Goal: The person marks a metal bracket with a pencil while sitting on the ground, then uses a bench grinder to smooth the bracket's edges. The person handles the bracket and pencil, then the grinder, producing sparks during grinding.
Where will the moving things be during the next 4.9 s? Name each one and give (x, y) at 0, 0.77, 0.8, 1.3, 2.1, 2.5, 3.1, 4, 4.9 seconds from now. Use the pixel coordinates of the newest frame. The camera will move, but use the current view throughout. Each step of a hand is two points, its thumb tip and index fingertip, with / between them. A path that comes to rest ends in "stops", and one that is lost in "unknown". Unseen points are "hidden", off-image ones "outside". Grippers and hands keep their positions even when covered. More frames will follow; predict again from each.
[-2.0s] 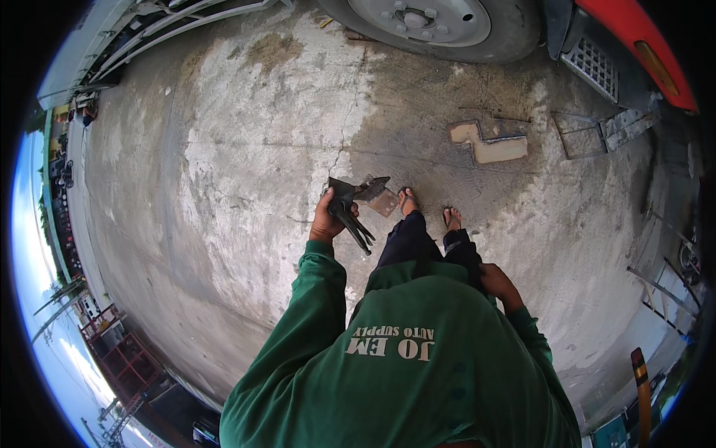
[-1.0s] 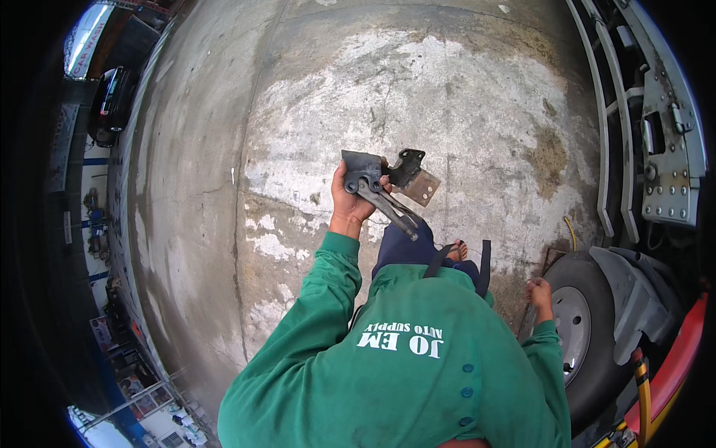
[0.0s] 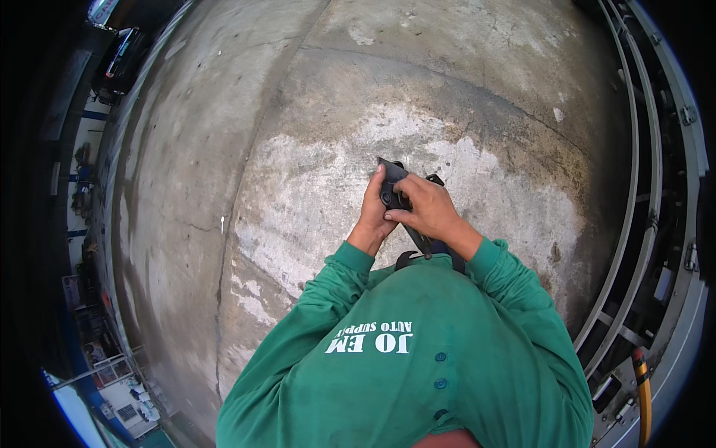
small grey metal bracket plate: (392, 176) (439, 5) (442, 1) outside outside outside outside outside hidden
black and rusty bracket: (434, 181) (397, 33) (394, 26) outside outside outside hidden hidden outside
locking pliers: (412, 230) (388, 42) (386, 35) outside outside outside outside outside outside
left hand: (376, 166)/(401, 171) (373, 18)/(392, 32) (369, 11)/(389, 24) outside outside outside outside outside outside
right hand: (392, 214)/(400, 192) (453, 4)/(453, 6) outside outside outside outside outside outside outside

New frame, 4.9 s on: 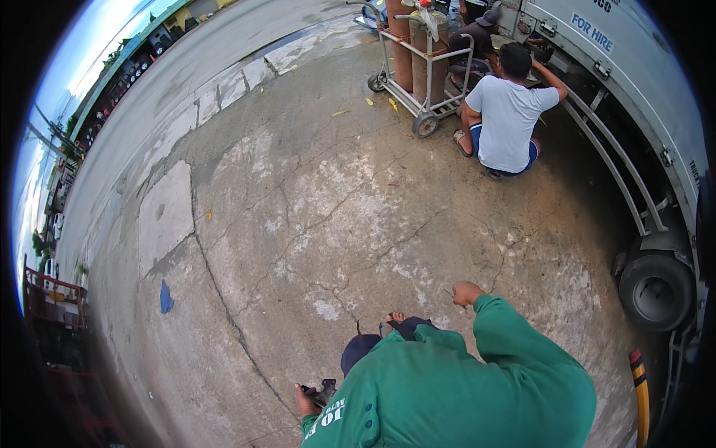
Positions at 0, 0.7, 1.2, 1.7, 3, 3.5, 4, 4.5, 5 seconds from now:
small grey metal bracket plate: hidden (359, 178) (334, 82) (329, 67) (374, 32) (416, 13) (433, 16) (471, 11) (483, 13)
black and rusty bracket: (323, 392) (241, 203) (247, 129) (263, 79) (339, 22) (374, 10) outside outside outside
locking pliers: (312, 396) (232, 199) (239, 120) (259, 72) (337, 16) (372, 5) outside outside outside
left hand: (294, 382)/(310, 385) (225, 179)/(236, 191) (237, 111)/(244, 121) (261, 65)/(263, 72) (343, 12)/(342, 18) (377, 2)/(376, 7) outside outside outside
right hand: (459, 302)/(459, 298) (357, 170)/(360, 174) (334, 78)/(338, 79) (328, 63)/(329, 65) (374, 29)/(374, 31) (415, 11)/(416, 12) (433, 15)/(433, 15) (471, 10)/(471, 10) (483, 12)/(482, 12)

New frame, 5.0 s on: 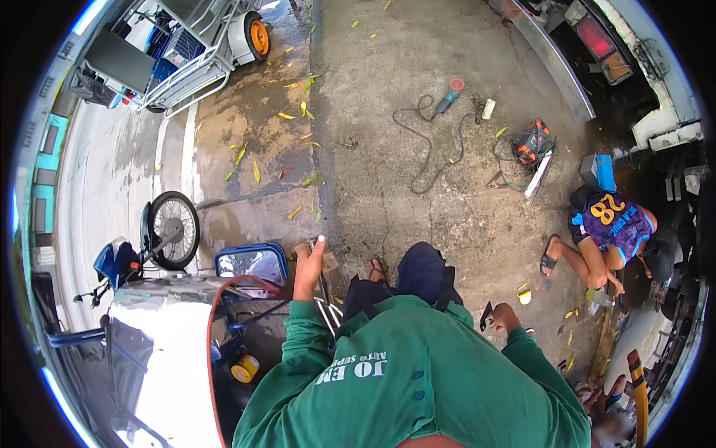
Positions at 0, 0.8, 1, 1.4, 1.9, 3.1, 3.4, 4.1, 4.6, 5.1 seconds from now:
small grey metal bracket plate: (487, 316) (418, 87) (418, 85) (410, 86) (414, 84) (408, 80) (408, 80) (410, 84) (408, 81) (410, 73)
black and rusty bracket: (324, 258) (362, 64) (375, 58) (394, 57) (399, 51) stops
locking pliers: (324, 293) (353, 58) (367, 52) (388, 51) (393, 47) (394, 75) (392, 74) (415, 62) (397, 70) (398, 75)
left hand: (321, 237)/(323, 244) (353, 48)/(360, 65) (371, 41)/(374, 57) (401, 44)/(397, 55) (404, 36)/(403, 43) (395, 83)/(395, 86) (395, 79)/(393, 84) (405, 87)/(401, 83) (405, 80)/(404, 82) (405, 73)/(405, 74)
right hand: (488, 316)/(489, 321) (421, 89)/(427, 93) (417, 85)/(419, 89) (411, 86)/(411, 88) (412, 86)/(410, 87) (389, 88)/(385, 91) (385, 85)/(390, 95) (421, 74)/(420, 72) (390, 81)/(389, 79) (387, 84)/(392, 83)

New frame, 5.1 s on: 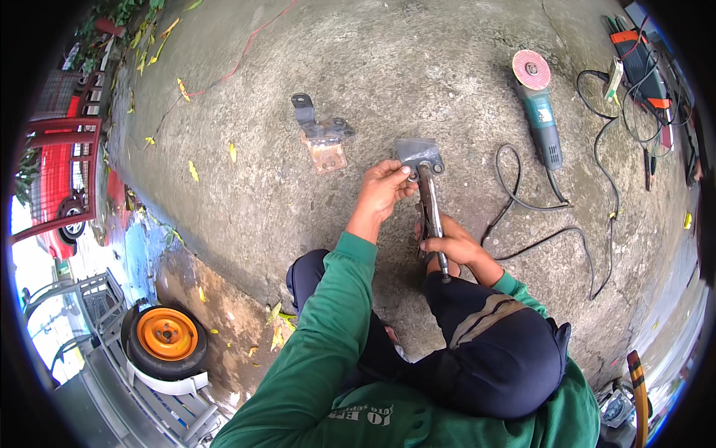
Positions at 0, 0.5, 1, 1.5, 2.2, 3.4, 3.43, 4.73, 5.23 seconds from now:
small grey metal bracket plate: (418, 155) (418, 154) (424, 159) (426, 155) (406, 133) (427, 139) stops
locking pliers: (432, 215) (428, 215) (428, 214) (429, 209) (412, 181) (414, 164) (414, 164) (412, 176) (424, 183)
teal angle grinder: (539, 110) (539, 110) (539, 110) (539, 110) (539, 110) (576, 140) (580, 146) (582, 175) (502, 174)
left hand: (406, 167)/(406, 167) (400, 167)/(402, 166) (400, 163)/(404, 162) (402, 174)/(409, 170) (437, 183)/(423, 175) (439, 195)/(419, 190) (459, 203)/(443, 189) (414, 202)/(398, 186) (433, 207)/(418, 200)
right hand: (425, 247)/(417, 219) (422, 247)/(420, 223) (425, 247)/(422, 206) (430, 238)/(427, 200) (424, 225)/(431, 208) (554, 150)/(553, 135) (563, 151)/(559, 136) (568, 187)/(589, 174) (491, 189)/(507, 173)

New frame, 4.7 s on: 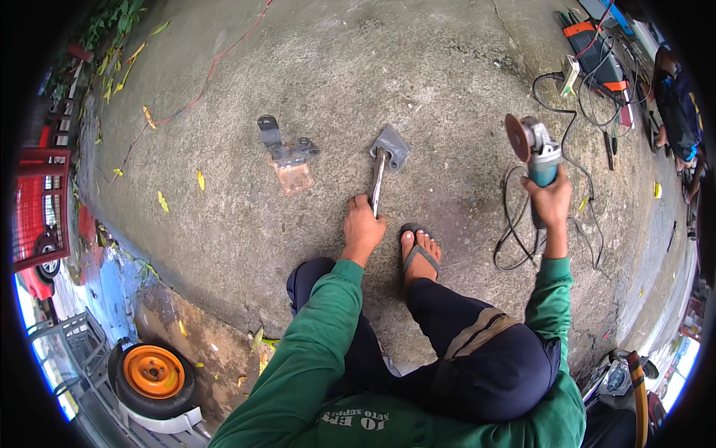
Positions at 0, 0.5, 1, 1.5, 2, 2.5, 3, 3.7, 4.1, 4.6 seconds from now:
locking pliers: (377, 189) (389, 195) (389, 195) (387, 195) (389, 194) stops
teal angle grinder: (541, 166) (464, 175) (458, 174) (459, 176) (459, 177) (460, 175) (461, 174) (458, 169) (458, 166) (456, 162)
left hand: (381, 214)/(364, 200) (400, 216)/(385, 212) (394, 223)/(381, 215) stops
right hand: (530, 179)/(548, 164) (455, 191)/(469, 175) (453, 191)/(466, 173) (454, 194)/(468, 174) (455, 195)/(468, 175) (456, 194)/(468, 174) (458, 192)/(468, 172) (458, 187)/(466, 168) (457, 184)/(465, 164) (455, 181)/(464, 161)

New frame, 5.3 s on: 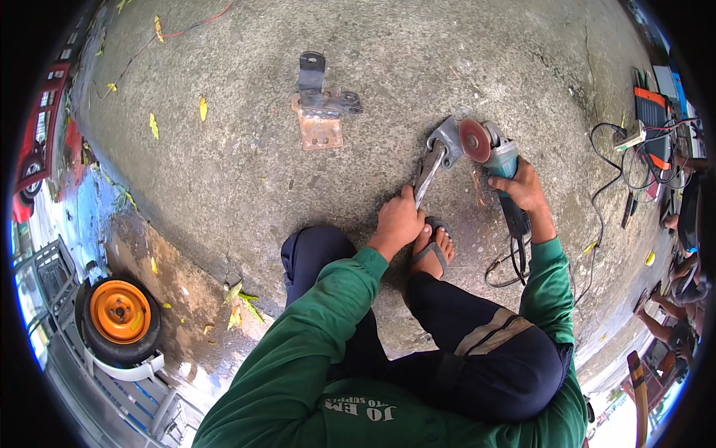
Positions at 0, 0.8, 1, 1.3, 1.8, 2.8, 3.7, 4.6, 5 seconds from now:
teal angle grinder: (502, 166) (500, 156) (499, 154) (497, 148) (506, 148) (503, 185) stops
right hand: (492, 181)/(506, 163) (490, 171)/(503, 154) (488, 169)/(502, 151) (487, 163)/(500, 147) (493, 165)/(504, 151) (495, 201)/(508, 182) stops

